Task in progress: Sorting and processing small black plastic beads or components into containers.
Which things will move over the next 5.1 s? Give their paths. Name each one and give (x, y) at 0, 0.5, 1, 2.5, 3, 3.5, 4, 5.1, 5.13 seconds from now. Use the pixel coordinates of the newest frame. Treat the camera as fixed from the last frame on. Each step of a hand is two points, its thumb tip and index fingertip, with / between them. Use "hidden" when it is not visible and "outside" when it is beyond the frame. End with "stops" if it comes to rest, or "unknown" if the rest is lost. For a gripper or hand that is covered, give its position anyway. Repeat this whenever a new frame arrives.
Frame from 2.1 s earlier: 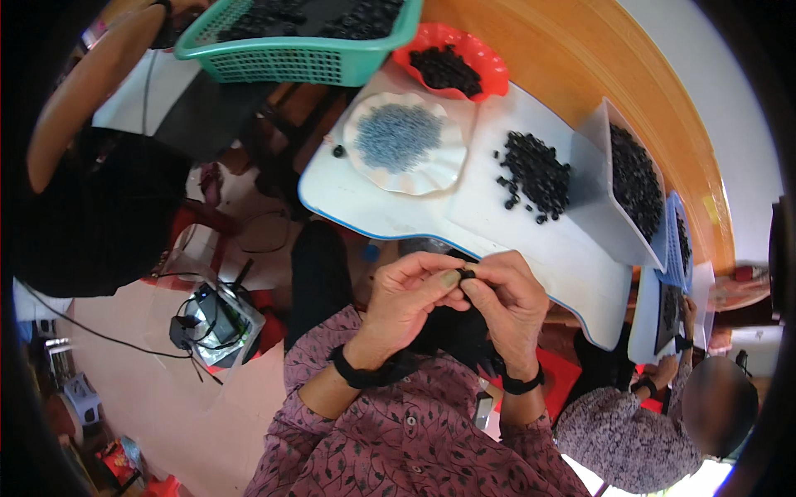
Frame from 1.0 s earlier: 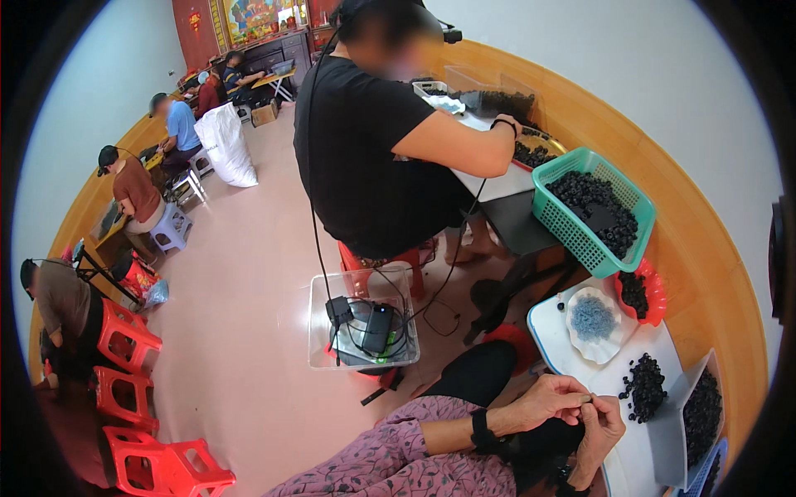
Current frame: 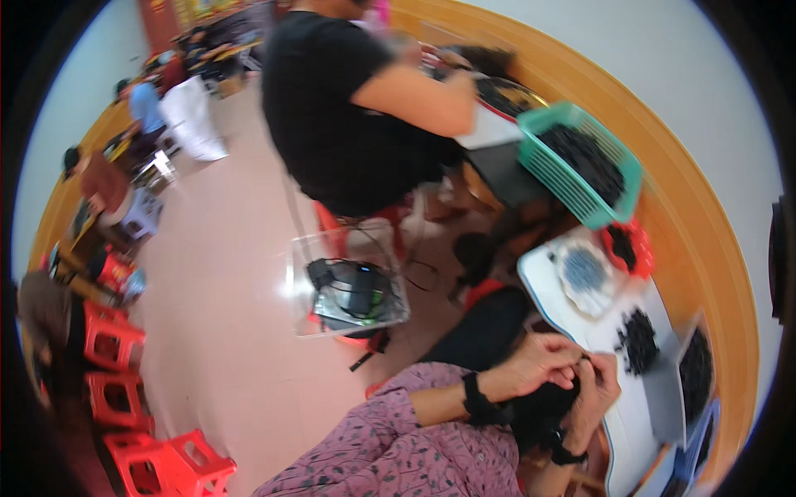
black plastic ring assembly: (583, 358) (582, 369) (576, 370) (571, 361) (569, 361) (568, 365) (561, 362) hidden hidden
left hand: (576, 350)/(583, 352) (576, 374)/(586, 359) (571, 373)/(580, 361) (563, 356)/(571, 354) (561, 356)/(569, 353) (560, 360)/(567, 357) (564, 368)/(567, 360) (558, 361)/(563, 360) (558, 361)/(563, 360)
right hand: (584, 365)/(588, 361) (583, 377)/(590, 368) (577, 378)/(584, 369) (571, 372)/(581, 363) (572, 373)/(579, 363) (570, 375)/(578, 366) (561, 375)/(571, 367) (562, 348)/(560, 343) (561, 348)/(559, 342)

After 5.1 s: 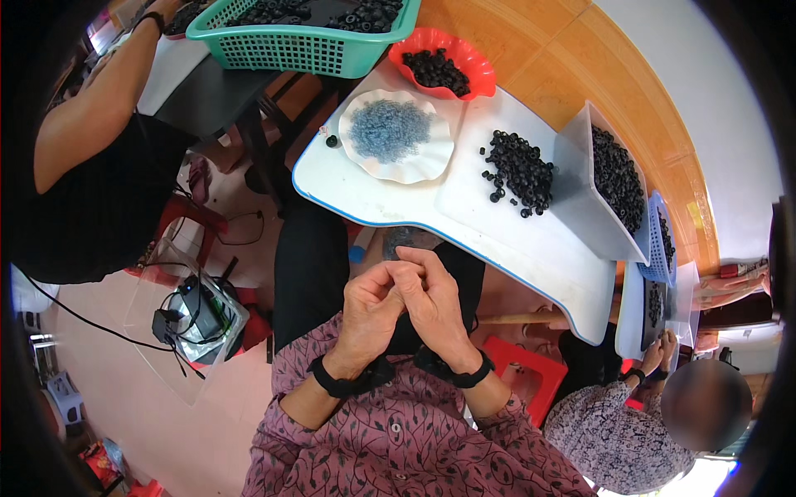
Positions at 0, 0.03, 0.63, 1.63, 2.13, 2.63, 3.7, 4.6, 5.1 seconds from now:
small translucent blue insert: hidden hidden hidden hidden hidden (422, 162) (415, 234) hidden hidden
left hand: (413, 279)/(420, 270) (413, 279)/(421, 270) (394, 262)/(409, 246) (389, 254)/(404, 243) (390, 253)/(403, 244) (387, 252)/(401, 245) (407, 241)/(413, 226) (414, 243)/(425, 250) (432, 253)/(440, 252)
right hand: (404, 267)/(405, 248) (403, 266)/(404, 247) (416, 278)/(405, 252) (434, 157)/(435, 155) (420, 163)/(414, 161) (430, 161)/(429, 161) (421, 243)/(426, 220) (432, 260)/(433, 247) (503, 206)/(504, 200)

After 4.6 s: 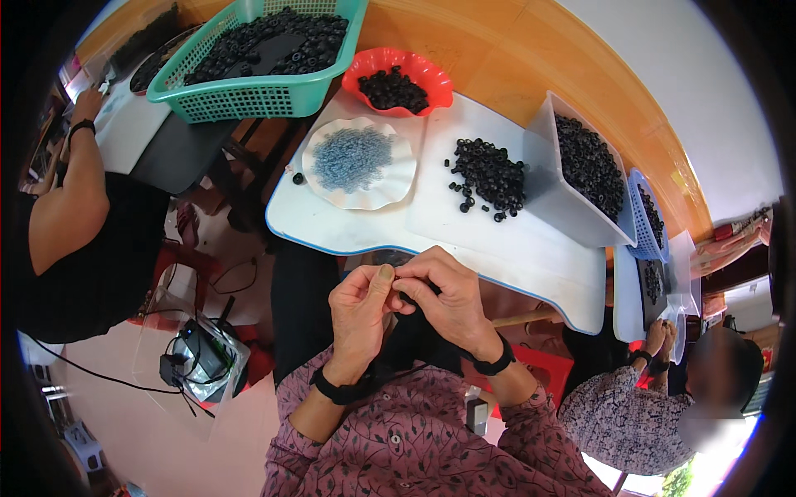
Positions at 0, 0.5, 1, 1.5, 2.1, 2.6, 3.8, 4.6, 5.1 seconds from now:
black plastic cap: (464, 207) (467, 207) (461, 214) (451, 225) (414, 266) (392, 273) (404, 285) stops
black plastic ring: (499, 216) (499, 216) (499, 216) (499, 216) (499, 216) (499, 216) (499, 216) (499, 216) (482, 226)
left hand: (386, 269)/(399, 273) (406, 274)/(415, 272) unknown
right hand: (405, 282)/(404, 270) (476, 215)/(477, 209) (465, 218)/(467, 213) (455, 227)/(458, 221) (426, 270)/(418, 264) (425, 274)/(419, 263) (413, 287)/(417, 282) (412, 279)/(417, 281) (496, 211)/(495, 207)

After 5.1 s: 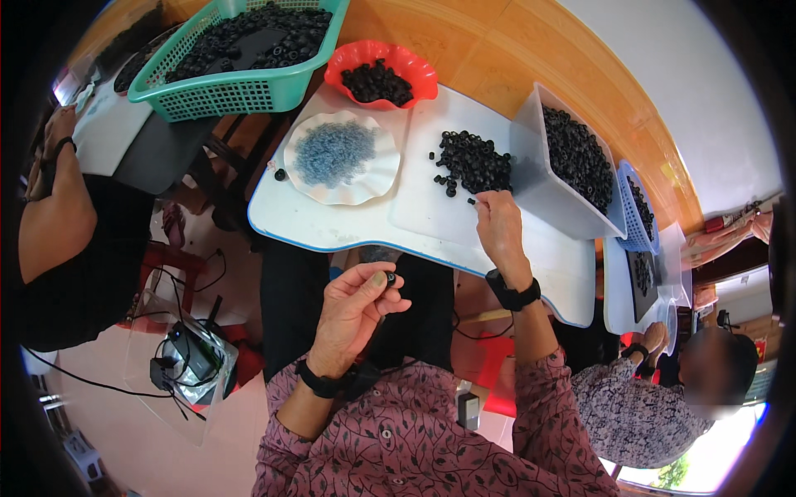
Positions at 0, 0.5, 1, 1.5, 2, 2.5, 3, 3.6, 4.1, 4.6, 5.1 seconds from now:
black plastic ring: (465, 221) (443, 234) (415, 250) (387, 273) (386, 274) (384, 276) (386, 279) (387, 281) (388, 279) (386, 283) hidden
right hand: (480, 203)/(479, 199) (467, 208)/(470, 203) (426, 251)/(417, 240) (398, 277)/(395, 263) (396, 277)/(393, 265) (396, 279)/(393, 267) (398, 282)/(395, 269) (397, 284)/(397, 272) (399, 283)/(400, 271) (395, 289)/(399, 277) (393, 299)/(396, 287)

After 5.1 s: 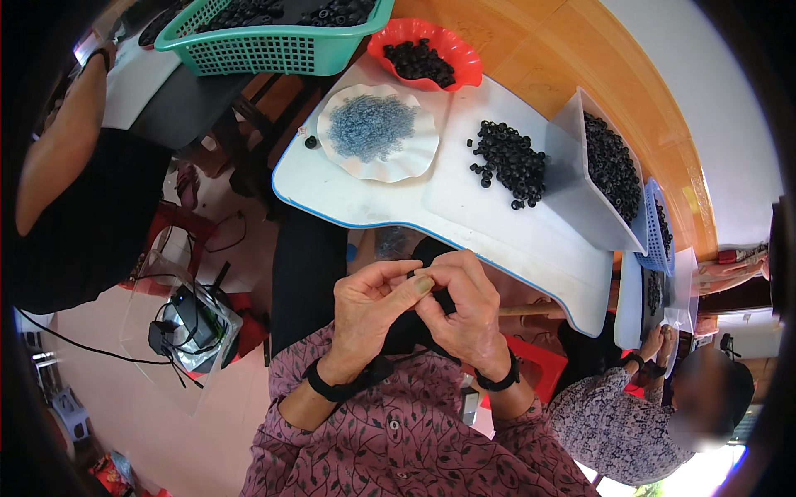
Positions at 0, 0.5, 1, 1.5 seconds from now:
right hand: (423, 286)/(429, 274) (430, 293)/(429, 272) (422, 290)/(418, 261) (425, 277)/(420, 249)

